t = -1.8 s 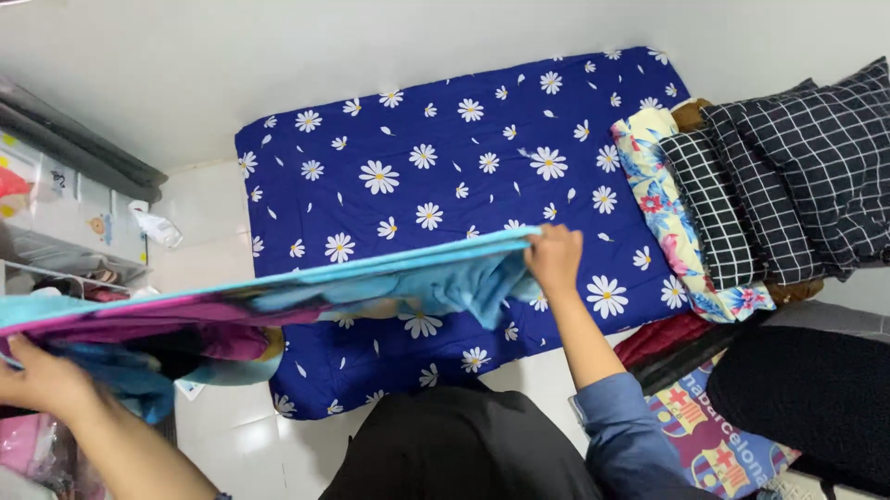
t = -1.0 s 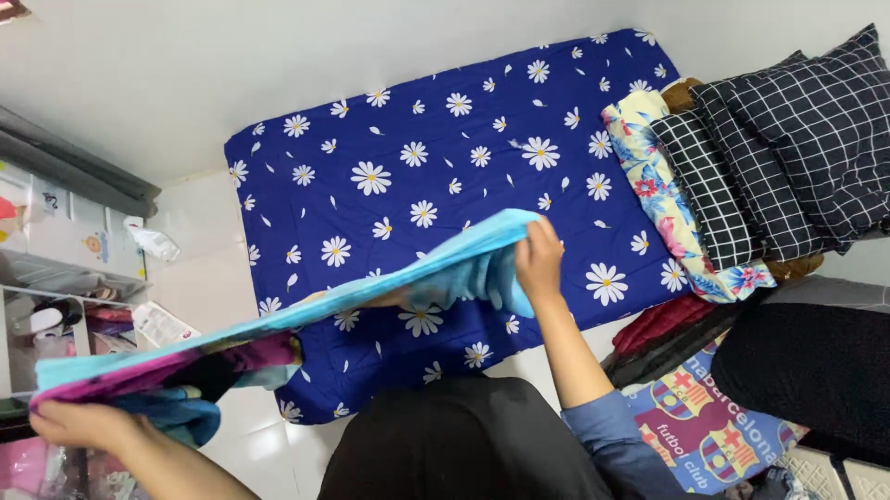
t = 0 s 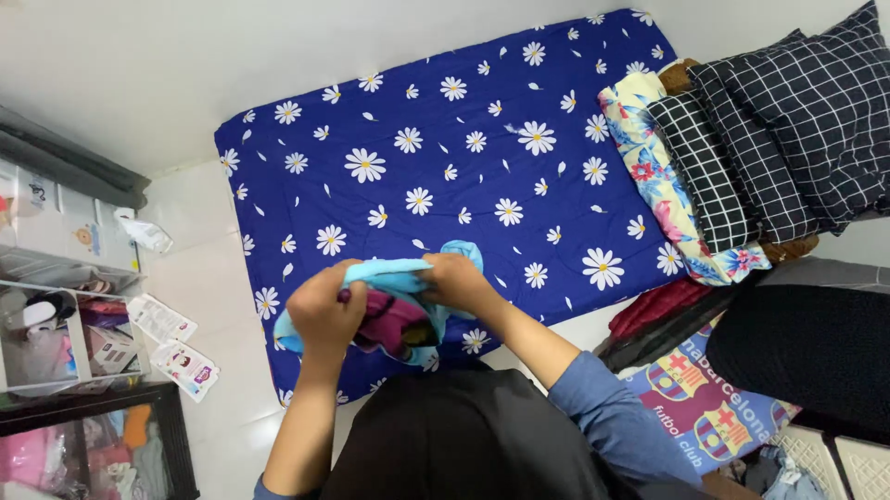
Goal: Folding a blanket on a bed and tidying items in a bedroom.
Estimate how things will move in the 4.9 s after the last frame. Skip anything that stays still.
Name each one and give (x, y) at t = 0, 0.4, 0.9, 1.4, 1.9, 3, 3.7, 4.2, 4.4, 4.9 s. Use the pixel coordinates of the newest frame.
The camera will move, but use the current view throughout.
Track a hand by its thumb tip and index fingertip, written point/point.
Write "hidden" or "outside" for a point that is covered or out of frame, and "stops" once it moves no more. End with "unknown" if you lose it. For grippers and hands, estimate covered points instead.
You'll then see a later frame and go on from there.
light blue cartoon-print fleece blanket: (387, 303) (367, 289) (372, 285) (371, 290) (385, 284) (433, 280) (391, 340) (407, 321) (421, 329) (425, 333)
left hand: (357, 272)/(358, 263) (287, 264)/(294, 253) (250, 290)/(252, 280) (252, 290)/(252, 279) (248, 294)/(248, 284) (271, 316)/(280, 306) (296, 288)/(307, 245) (391, 293)/(378, 273) (405, 301)/(402, 289) (404, 301)/(408, 305)
right hand: (423, 295)/(419, 278) (457, 305)/(456, 286) (481, 255)/(489, 243) (500, 279)/(505, 260) (524, 255)/(527, 243) (617, 222)/(614, 208) (430, 372)/(423, 367) (414, 358)/(412, 343) (426, 324)/(426, 307) (439, 309)/(445, 295)

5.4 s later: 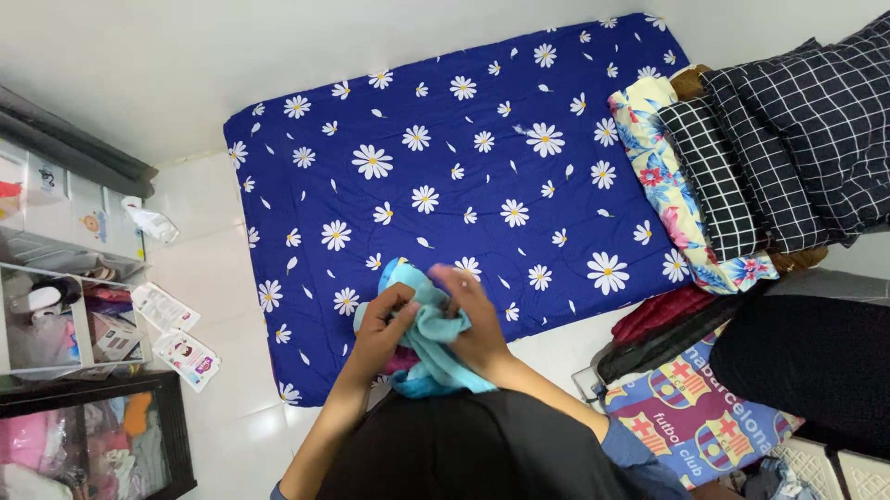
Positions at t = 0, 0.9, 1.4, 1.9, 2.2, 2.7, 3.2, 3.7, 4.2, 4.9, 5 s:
light blue cartoon-print fleece blanket: (428, 333) (426, 348) (419, 345) (408, 283) (441, 244) (425, 210) (420, 203) (437, 249) (489, 287) (457, 282) (451, 278)
left hand: (415, 308)/(412, 312) (418, 331)/(416, 292) (408, 356)/(415, 311) (247, 287)/(247, 280) (215, 264)/(209, 256) (146, 218)/(140, 208) (42, 192)/(32, 175) (41, 239)/(49, 225) (441, 302)/(417, 223) (410, 246)/(413, 227) (400, 241)/(407, 223)
right hand: (430, 322)/(433, 280) (424, 336)/(436, 331) (423, 348)/(429, 344) (562, 189)/(563, 188) (628, 121)/(627, 126) (704, 124)/(704, 113) (795, 119)/(806, 110) (836, 170)/(852, 156) (525, 215)/(524, 190) (482, 231)/(487, 215) (494, 224)/(481, 210)

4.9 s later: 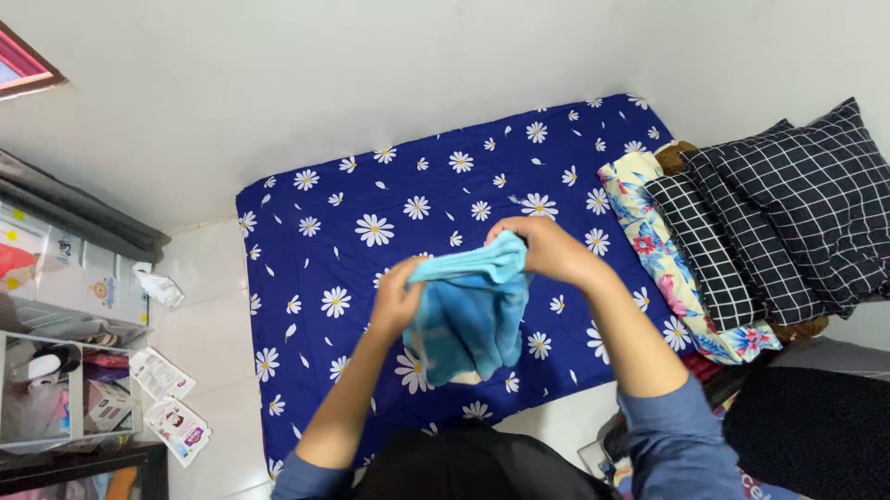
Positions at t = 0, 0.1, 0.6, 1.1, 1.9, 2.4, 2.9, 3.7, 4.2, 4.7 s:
light blue cartoon-print fleece blanket: (470, 308) (465, 305) (485, 269) (456, 258) (413, 256) (375, 151) (418, 226) (421, 343) (403, 338) (381, 315)
left hand: (425, 277)/(428, 261) (417, 273)/(423, 256) (402, 343)/(398, 334) (232, 297)/(241, 274) (133, 249)/(129, 235) (64, 134)/(37, 109) (166, 292)/(169, 268) (260, 457)/(261, 448) (224, 420)/(212, 418) (209, 319)/(205, 316)
right hand: (492, 258)/(496, 244) (503, 253)/(490, 240) (541, 172)/(535, 153) (690, 112)/(700, 99) (615, 142)/(624, 140) (683, 39)/(693, 25) (670, 206)/(663, 195) (625, 389)/(620, 375) (579, 334)/(580, 334) (526, 263)/(528, 260)

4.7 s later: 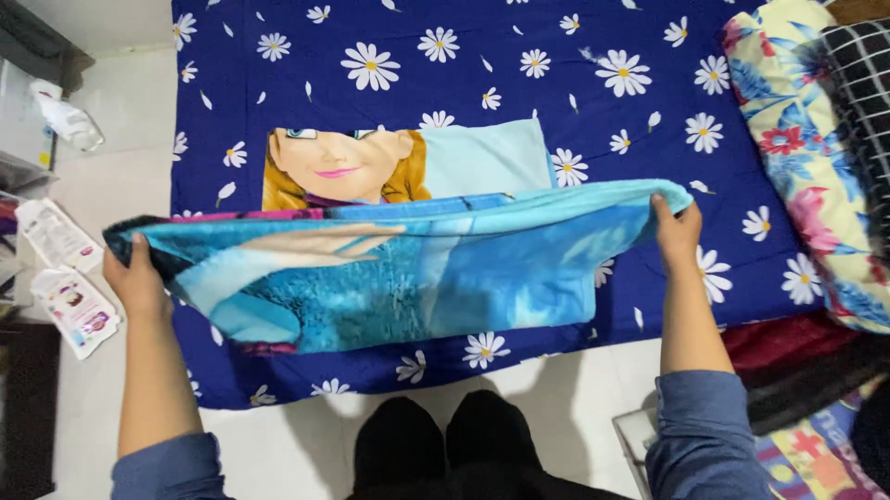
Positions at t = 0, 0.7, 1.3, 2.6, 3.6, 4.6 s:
light blue cartoon-print fleece blanket: (410, 257) (411, 220) (404, 222) (411, 263) (411, 268) (425, 224)
left hand: (139, 235)/(135, 230) (165, 145)/(163, 145) (263, 267)/(245, 266) (112, 301)/(113, 292) (172, 213)/(177, 210) (315, 304)/(297, 312)
right hand: (655, 197)/(658, 193) (633, 116)/(632, 111) (544, 238)/(570, 226) (702, 226)/(721, 206) (607, 134)/(617, 128) (549, 262)/(544, 275)

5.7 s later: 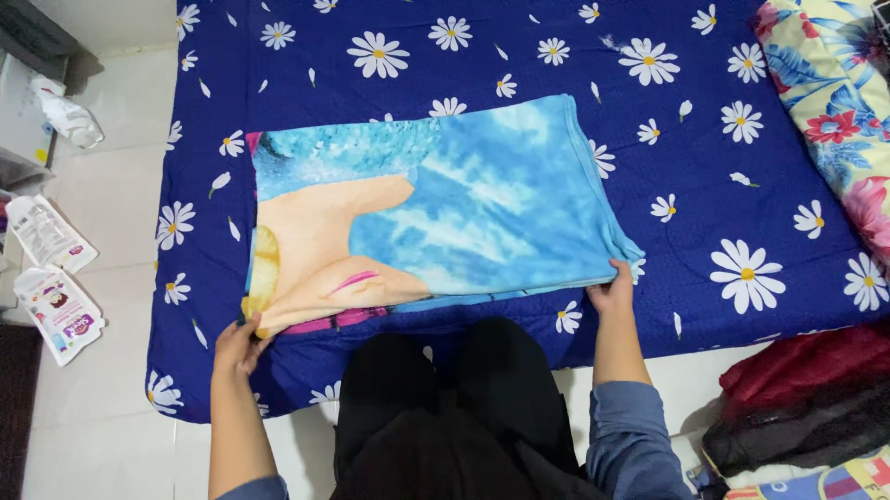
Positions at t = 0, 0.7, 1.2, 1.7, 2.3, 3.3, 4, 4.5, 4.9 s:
light blue cartoon-print fleece blanket: (431, 215) (435, 217) (440, 213) (442, 209) (424, 207) (427, 200) (430, 196) (439, 198) (440, 199)
left hand: (258, 313)/(258, 313) (253, 299)/(253, 292) (291, 323)/(286, 309) (261, 291)/(286, 274) (298, 299)/(302, 291) (294, 259)/(274, 248) (328, 328)/(333, 311) (291, 314)/(289, 302) (267, 322)/(263, 327)
right hand: (612, 260)/(602, 254) (628, 239)/(615, 231) (600, 272)/(594, 262) (617, 247)/(612, 244) (563, 238)/(547, 247) (502, 237)/(519, 209) (522, 290)/(515, 282) (581, 272)/(579, 265) (604, 252)/(626, 246)

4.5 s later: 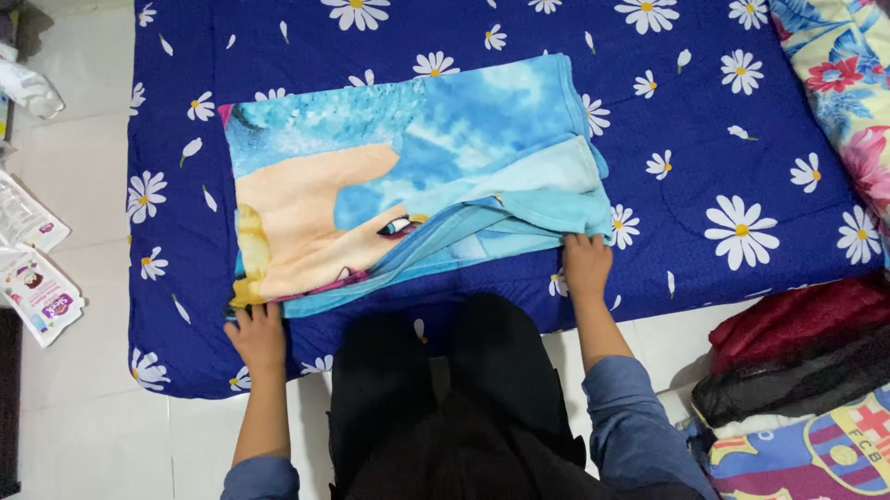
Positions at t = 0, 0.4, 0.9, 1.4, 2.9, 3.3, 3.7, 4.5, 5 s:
light blue cartoon-print fleece blanket: (414, 181) (417, 181) (408, 191) (406, 187) (402, 192) (413, 198) (419, 190) (373, 202) (372, 206)
left hand: (270, 312)/(267, 300) (246, 322)/(244, 328) (218, 331)/(217, 337) (222, 333)/(209, 345) (224, 328)/(219, 303) (255, 313)/(254, 302) (334, 281)/(333, 257) (376, 259)/(367, 242) (364, 260)/(355, 243)
right hand: (566, 247)/(565, 240) (589, 224)/(612, 216) (574, 234)/(606, 214) (588, 246)/(578, 243) (595, 237)/(586, 221) (589, 260)/(575, 262) (581, 209)/(572, 205) (416, 286)/(383, 266) (458, 219)/(494, 198)

